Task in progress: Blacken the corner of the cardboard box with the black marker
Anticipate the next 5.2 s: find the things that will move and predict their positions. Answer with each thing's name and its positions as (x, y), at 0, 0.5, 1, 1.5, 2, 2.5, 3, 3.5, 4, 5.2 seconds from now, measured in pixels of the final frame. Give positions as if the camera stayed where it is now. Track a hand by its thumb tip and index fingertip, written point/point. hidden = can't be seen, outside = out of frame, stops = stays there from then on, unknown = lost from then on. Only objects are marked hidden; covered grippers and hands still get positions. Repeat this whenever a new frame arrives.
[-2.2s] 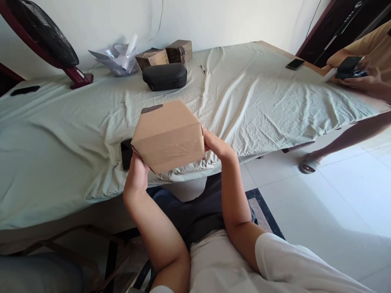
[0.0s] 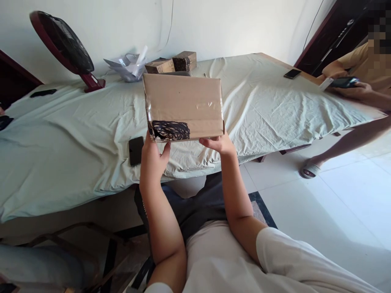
cardboard box with blackened corner: (185, 107) (178, 115) (168, 121) (171, 122) (174, 124) (174, 137) (172, 137) stops
left hand: (172, 144)/(165, 131) (160, 145)/(148, 125) (152, 144)/(143, 132) (156, 144)/(146, 135) (159, 143)/(146, 134) (176, 150)/(142, 128) (171, 155)/(143, 126) (173, 155)/(159, 138) (173, 154)/(158, 138) (173, 152)/(154, 134)

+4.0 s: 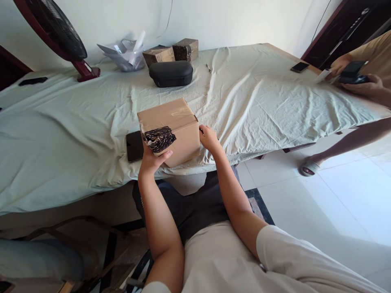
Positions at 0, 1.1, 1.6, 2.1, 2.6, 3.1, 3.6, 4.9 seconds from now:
cardboard box with blackened corner: (170, 132) (170, 131) (171, 129) (172, 127) (167, 123) (171, 123) (172, 125) (162, 125)
black marker: hidden hidden (212, 142) (221, 130) (198, 149) (197, 153) (197, 148) (211, 140)
left hand: (173, 151)/(157, 133) (173, 148)/(153, 128) (175, 144)/(143, 121) (176, 140)/(138, 118) (177, 134)/(137, 118) (176, 135)/(142, 117) (178, 133)/(144, 118) (169, 141)/(144, 126)
right hand: (199, 130)/(195, 131) (203, 139)/(201, 127) (206, 137)/(199, 127) (211, 115)/(207, 107) (179, 137)/(175, 133) (182, 142)/(181, 141) (179, 140)/(182, 139) (217, 145)/(212, 143)

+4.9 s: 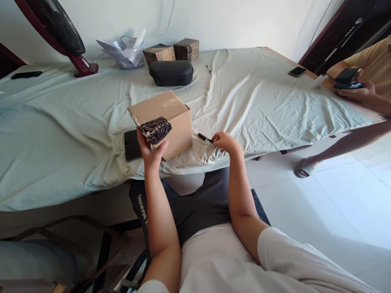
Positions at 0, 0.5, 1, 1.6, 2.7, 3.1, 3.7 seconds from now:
cardboard box with blackened corner: (162, 125) (163, 125) (163, 125) (162, 125) (169, 118) stops
black marker: (211, 141) (206, 137) (202, 136) (204, 127) (208, 132) stops
black marker cap: (202, 136) (199, 134) (196, 133) (201, 124) stops
black smartphone: (132, 145) (132, 145) (132, 145) (132, 145) (126, 141) (131, 135) (144, 121)
left hand: (169, 140)/(144, 124) (163, 142)/(151, 132) (163, 141)/(151, 130) (164, 142)/(150, 129) (140, 132)/(117, 131) unknown
right hand: (216, 146)/(211, 143) (211, 141)/(206, 138) (198, 137)/(201, 133) (203, 128)/(204, 130) (181, 136)/(192, 115) stops

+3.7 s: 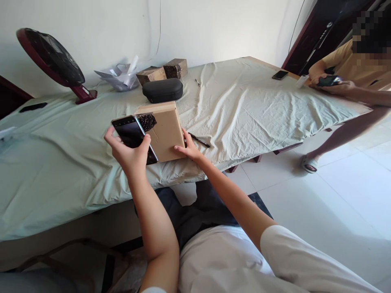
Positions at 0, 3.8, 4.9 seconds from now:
cardboard box with blackened corner: (162, 132) (160, 134) (167, 149)
black smartphone: (135, 139) (122, 163) (122, 163)
left hand: (148, 136)/(118, 126) (146, 161)/(135, 139) (167, 160)/(134, 132)

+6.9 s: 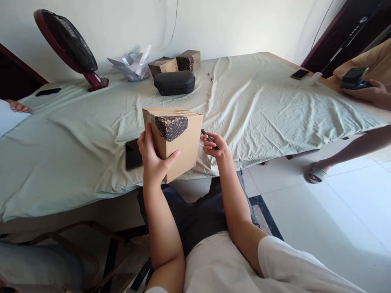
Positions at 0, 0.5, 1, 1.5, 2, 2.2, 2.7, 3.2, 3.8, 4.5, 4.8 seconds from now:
cardboard box with blackened corner: (173, 142) (174, 137) (169, 134) (169, 135) (169, 136) (168, 135) (169, 134) (168, 134) (164, 138) stops
black marker: (211, 140) (227, 121) (203, 150) (209, 148) (235, 129) (217, 143) (205, 145) (215, 139) (220, 121) (202, 141) (204, 140)
left hand: (179, 153)/(148, 123) (188, 151)/(159, 123) (185, 147)/(160, 122) (185, 149)/(158, 122) (179, 151)/(152, 124) (180, 150)/(153, 123) (183, 148)/(158, 122) (182, 151)/(156, 122) (173, 152)/(146, 124) stops
right hand: (206, 135)/(205, 134) (222, 123)/(204, 121) (187, 142)/(183, 140) (195, 138)/(194, 145) (231, 118)/(216, 121) (198, 134)/(196, 135) (186, 139)/(185, 140) (200, 127)/(201, 128) (233, 115)/(211, 113) (204, 147)/(196, 143) (203, 145)/(198, 139)

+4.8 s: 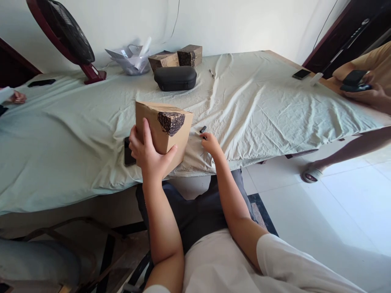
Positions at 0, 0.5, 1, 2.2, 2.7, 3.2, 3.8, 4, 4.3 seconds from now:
cardboard box with blackened corner: (164, 134) (164, 135) (165, 134) (163, 134) (158, 133) (161, 133) (154, 134) (151, 135) (148, 135)
black marker: (205, 138) (208, 135) (209, 132) (204, 125) (203, 127) stops
black marker cap: (203, 129) (206, 128) (204, 125) (196, 120) (195, 121) (197, 118) (191, 118) (190, 119) (189, 121)
left hand: (174, 149)/(144, 119) (174, 149)/(144, 119) (174, 149)/(144, 120) (174, 148)/(142, 120) (169, 147)/(133, 120) (174, 148)/(139, 122) (169, 151)/(129, 130) (166, 151)/(123, 130) (165, 152)/(120, 132)
right hand: (204, 142)/(198, 136) (208, 140)/(206, 136) (212, 140)/(206, 132) (201, 125)/(204, 126) (201, 127)/(202, 127) stops

